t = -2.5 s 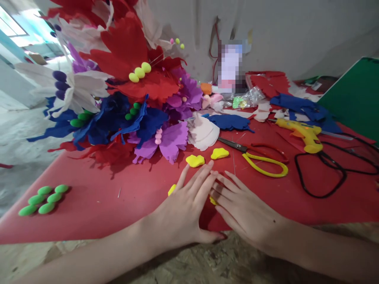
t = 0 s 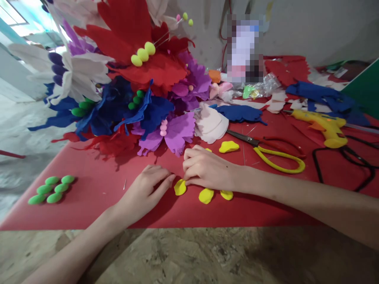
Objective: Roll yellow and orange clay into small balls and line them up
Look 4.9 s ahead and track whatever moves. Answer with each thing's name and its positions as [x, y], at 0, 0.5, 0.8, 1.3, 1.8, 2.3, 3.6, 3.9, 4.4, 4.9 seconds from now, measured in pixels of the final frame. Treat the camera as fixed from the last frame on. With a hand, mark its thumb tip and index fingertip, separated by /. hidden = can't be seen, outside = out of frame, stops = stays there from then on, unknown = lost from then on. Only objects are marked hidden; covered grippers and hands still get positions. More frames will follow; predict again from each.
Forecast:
yellow clay piece: [180, 187] [181, 186] [184, 183] [191, 180] [188, 181] [179, 185] [175, 185] [178, 187] [176, 183] [174, 179]
left hand: [174, 176]/[169, 190] [185, 189]/[172, 188] [185, 190]/[171, 189] [191, 182]/[197, 181] [191, 184]/[192, 192] [184, 178]/[191, 176] [171, 193]/[180, 167] [184, 208]/[187, 170] [211, 204]/[212, 186] [214, 204]/[210, 200]
right hand: [183, 186]/[187, 184] [184, 188]/[188, 183] [191, 172]/[197, 172] [193, 173]/[189, 174] [189, 187]/[182, 174] [225, 149]/[220, 148] [252, 213]/[223, 199] [246, 214]/[221, 196] [242, 201]/[223, 193] [208, 199]/[220, 204]

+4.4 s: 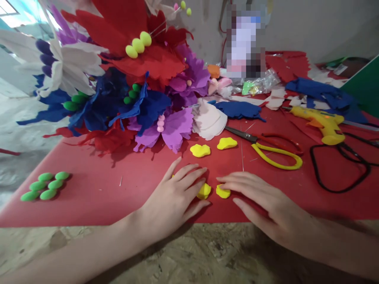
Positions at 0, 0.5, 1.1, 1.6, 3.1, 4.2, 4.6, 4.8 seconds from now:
yellow clay piece: [204, 191] [201, 193] [205, 189] [202, 201] [200, 193] [203, 193] [203, 193] [198, 191]
left hand: [208, 200]/[209, 182] [211, 200]/[207, 196] [212, 197]/[210, 194] [214, 202]/[210, 207] [203, 188]/[209, 187] [223, 209]/[218, 160] [182, 173]/[198, 164] [195, 189]/[204, 179]
right hand: [238, 197]/[220, 189] [205, 195]/[217, 200] [203, 197]/[212, 193] [213, 196]/[219, 203] [228, 202]/[209, 184] [238, 192]/[220, 165] [210, 212]/[203, 172] [214, 205]/[202, 173]

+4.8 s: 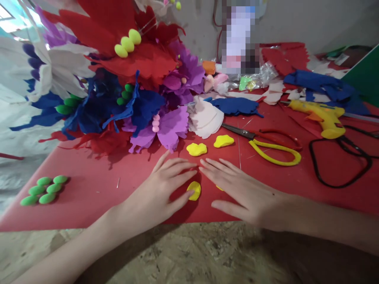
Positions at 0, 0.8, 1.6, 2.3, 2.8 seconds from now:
yellow clay piece: [194, 191] [196, 180] [197, 186] [195, 179] [191, 182]
left hand: [191, 188]/[200, 178] [187, 179]/[186, 174] [187, 184]/[188, 189] [159, 193]/[176, 180] [167, 202]/[177, 173]
right hand: [210, 204]/[199, 172] [198, 182]/[199, 192] [199, 186]/[202, 191] [204, 186]/[187, 182] [189, 213]/[185, 175]

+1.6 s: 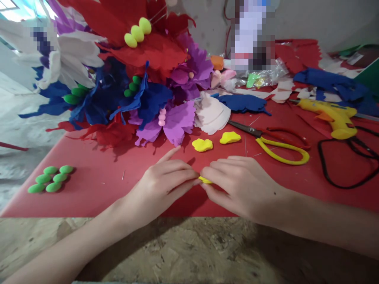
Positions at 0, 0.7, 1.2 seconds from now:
yellow clay piece: [204, 180] [201, 174] [196, 177]
left hand: [195, 177]/[194, 183] [164, 186]/[181, 174] [171, 196]/[182, 167]
right hand: [205, 180]/[208, 186] [210, 181]/[192, 176] [194, 207]/[190, 170]

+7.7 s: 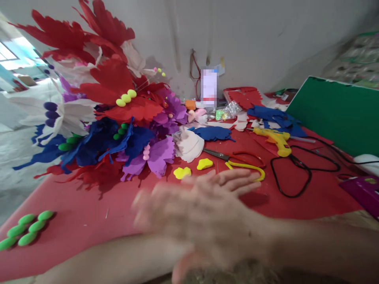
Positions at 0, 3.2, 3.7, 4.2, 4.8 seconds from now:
yellow clay piece: hidden hidden hidden [200, 200] [208, 192]
right hand: [175, 269]/[145, 207] [134, 214]/[136, 185] [180, 220]/[176, 205] [183, 239]/[164, 200] [199, 204]/[193, 161]

